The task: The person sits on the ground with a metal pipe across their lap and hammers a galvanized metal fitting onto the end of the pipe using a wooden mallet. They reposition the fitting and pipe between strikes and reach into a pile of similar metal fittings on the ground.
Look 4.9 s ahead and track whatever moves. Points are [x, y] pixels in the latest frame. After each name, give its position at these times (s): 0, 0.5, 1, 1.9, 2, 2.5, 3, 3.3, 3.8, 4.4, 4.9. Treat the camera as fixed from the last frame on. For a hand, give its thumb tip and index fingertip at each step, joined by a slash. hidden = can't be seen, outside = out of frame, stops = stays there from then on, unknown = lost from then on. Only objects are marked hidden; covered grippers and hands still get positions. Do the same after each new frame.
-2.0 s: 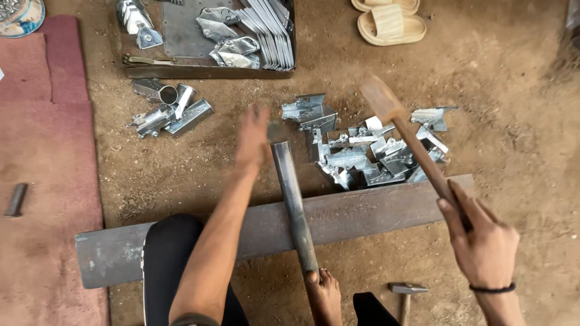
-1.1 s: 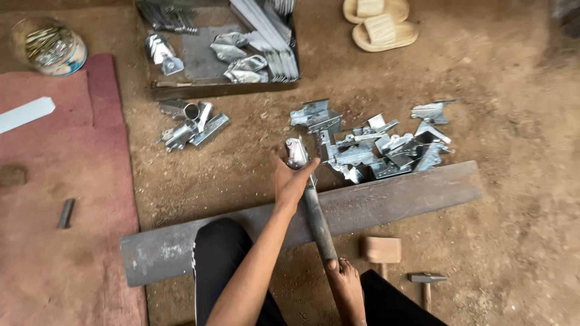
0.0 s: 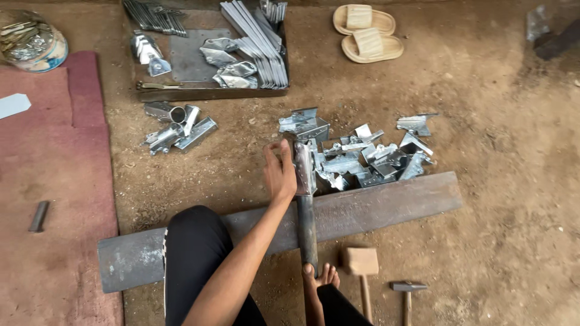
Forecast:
wooden mallet: [362, 265] [310, 167] [326, 211] [365, 293] [365, 293] [365, 293] [378, 273] [330, 202] [404, 224] [367, 204] [421, 226]
galvanized metal fitting: [305, 166] [302, 175] [309, 167] [298, 170] [294, 172] [290, 147] [314, 141] [322, 141] [320, 137] [313, 138] [303, 145]
left hand: [285, 145]/[280, 148] [284, 152]/[286, 156] [288, 147]/[290, 155] [312, 183]/[286, 163] [308, 184]/[281, 166] [310, 159]/[275, 136] [298, 124]/[289, 120] [302, 123]/[296, 120] [300, 120]/[294, 117] [292, 121]/[295, 119] [283, 128]/[297, 123]
right hand: [308, 268]/[319, 267] [341, 241]/[337, 242] [323, 263]/[335, 262] [297, 281]/[303, 261] [299, 271]/[309, 257] [297, 243]/[317, 235] [302, 238]/[312, 230] [300, 239]/[311, 232] [369, 224]/[353, 228] [311, 235]/[315, 241] [316, 228]/[323, 237]

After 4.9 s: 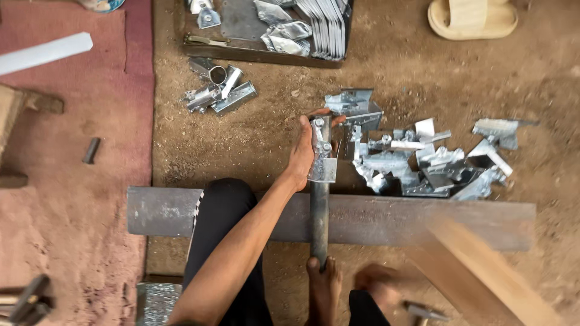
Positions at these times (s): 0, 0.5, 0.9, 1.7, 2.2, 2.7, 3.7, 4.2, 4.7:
wooden mallet: [476, 281] [429, 199] [565, 242] [432, 186] [374, 161] [454, 234] [445, 234] [529, 291] [427, 214]
galvanized metal fitting: [322, 152] [315, 155] [317, 153] [317, 150] [314, 147] [311, 100] [319, 145] [328, 159] [320, 158]
left hand: [303, 119]/[328, 114] [295, 121]/[331, 140] [298, 119]/[312, 151] [306, 133]/[328, 145] [303, 128]/[320, 136] [295, 74]/[325, 95] [339, 205]/[364, 178] [301, 111]/[311, 122] [295, 109]/[289, 113]
right hand: [325, 254]/[334, 263] [324, 265]/[328, 263] [321, 259]/[326, 258] [346, 248]/[348, 248] [353, 239]/[361, 239] [388, 249]/[398, 247] [376, 278]/[379, 279] [391, 263]/[405, 269] [374, 239]/[368, 235]

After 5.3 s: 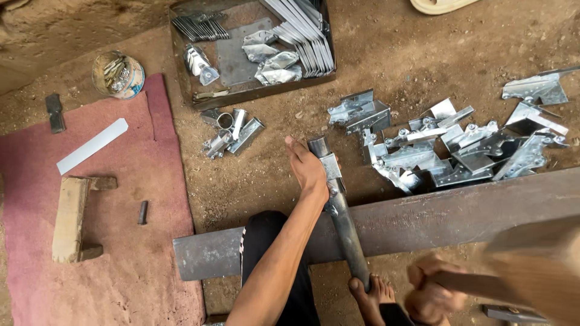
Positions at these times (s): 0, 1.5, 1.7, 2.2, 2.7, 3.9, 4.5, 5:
wooden mallet: [535, 272] [519, 180] [359, 168] [401, 204] [428, 239] [410, 209] outside outside
galvanized metal fitting: [333, 181] [331, 180] [330, 181] [332, 179] [306, 106] [322, 153] stops
left hand: [291, 139]/[302, 141] [299, 133]/[329, 156] [300, 131]/[324, 148] [305, 135]/[329, 156] [298, 61]/[309, 99] [284, 153]/[319, 158] [313, 157]/[330, 164] [311, 155]/[327, 160]
right hand: [428, 269]/[416, 262] [429, 255]/[427, 248] [405, 250]/[411, 246] [368, 274]/[383, 270] [363, 287]/[357, 276] [400, 296]/[404, 298] [436, 306]/[439, 306] outside

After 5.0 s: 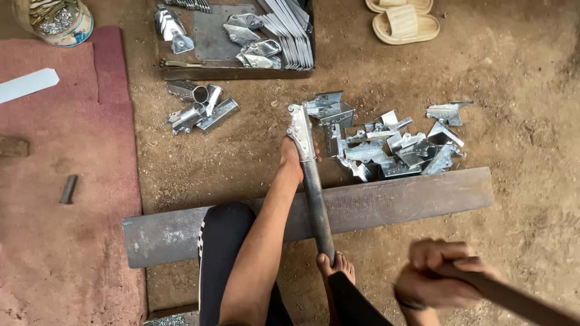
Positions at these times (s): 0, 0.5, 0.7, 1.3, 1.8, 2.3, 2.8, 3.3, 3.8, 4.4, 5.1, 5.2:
wooden mallet: [517, 299] [505, 265] [421, 171] [341, 159] [356, 156] [443, 194] [402, 176] [382, 242] stops
galvanized metal fitting: [302, 133] [302, 132] [302, 133] [299, 133] [297, 133] [299, 143] [298, 142] [240, 94] [267, 114] stops
galvanized metal fitting: [324, 105] [324, 105] [324, 105] [324, 105] [324, 105] [324, 105] [324, 105] [324, 105] [341, 108] [359, 121] [328, 163] [328, 168]
left hand: [295, 131]/[311, 136] [294, 132]/[310, 137] [295, 130]/[308, 137] [297, 124]/[308, 134] [293, 127]/[312, 135] [285, 120]/[321, 138] [284, 119]/[317, 137] [228, 98]/[249, 93] [363, 86]/[352, 78] [353, 129]/[364, 109] [328, 212]/[345, 168] [328, 164]/[301, 138]
right hand: [437, 269]/[431, 255] [383, 239]/[392, 227] [365, 236]/[381, 231] [354, 236]/[362, 236] [369, 227]/[373, 227] [401, 249]/[389, 251] [369, 224]/[369, 220] [323, 263]/[321, 250] [325, 266]/[325, 252] [323, 263]/[332, 253] [330, 270]/[329, 260] [328, 274]/[330, 258]

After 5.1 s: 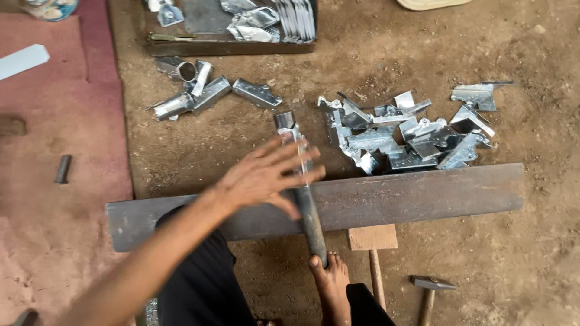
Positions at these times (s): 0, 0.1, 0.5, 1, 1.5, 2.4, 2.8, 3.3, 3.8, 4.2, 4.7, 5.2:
wooden mallet: [372, 243] [372, 243] [409, 264] [372, 219] [315, 170] [492, 252] [368, 188] [463, 190] [440, 220] [324, 167] [512, 194] [354, 166]
galvanized metal fitting: [299, 152] [293, 159] [287, 151] [291, 147] [283, 134] [305, 143] [301, 144] [294, 144] [291, 145] [288, 142] [295, 145] [296, 142]
left hand: [297, 209]/[317, 159] [290, 155]/[264, 121] [255, 122]/[270, 135] [257, 121]/[266, 123] [256, 120]/[257, 123] [284, 109]/[284, 116] [279, 110]/[295, 116] [266, 112]/[300, 114] [262, 114]/[298, 129] [259, 121]/[287, 132] [272, 131]/[296, 133] [277, 134]/[295, 132]
right hand: [315, 265]/[315, 254] [314, 268]/[316, 253] [309, 273]/[309, 259] [314, 268]/[315, 257] [341, 257]/[351, 247] [305, 261]/[316, 256] [311, 257]/[318, 269] [308, 261]/[312, 253] [310, 253]/[318, 259] [315, 257]/[316, 261] [340, 253]/[342, 242] [332, 270]/[333, 247]

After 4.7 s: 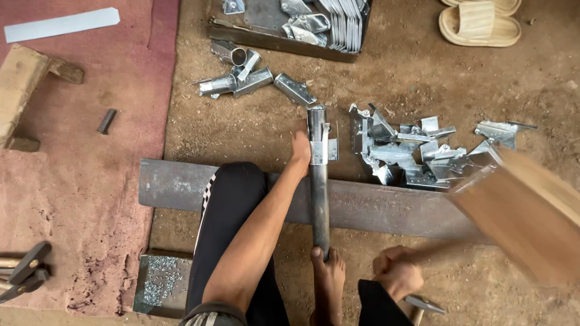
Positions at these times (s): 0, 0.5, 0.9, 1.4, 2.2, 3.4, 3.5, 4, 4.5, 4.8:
wooden mallet: [517, 217] [374, 164] [359, 141] [371, 207] [374, 200] [440, 180] [373, 130] [523, 222] [357, 130] [349, 131]
galvanized metal fitting: [321, 139] [322, 137] [317, 136] [312, 64] hidden [323, 143] [322, 143] [319, 139] [317, 139] [315, 138]
left hand: [303, 121]/[324, 128] [306, 126]/[324, 127] [301, 123]/[321, 126] [342, 28]/[315, 64] [323, 101]/[312, 88] [288, 98]/[287, 104] [286, 97]/[287, 101] [284, 95]/[286, 99] [283, 91]/[303, 99] [283, 86]/[309, 97]
right hand: [343, 244]/[346, 236] [335, 254]/[339, 236] [312, 249]/[324, 237] [312, 253]/[322, 245] [318, 242]/[334, 246] [377, 220]/[369, 218] [362, 213]/[359, 215] [389, 220]/[385, 218] [321, 231]/[322, 239] [347, 216]/[344, 223]

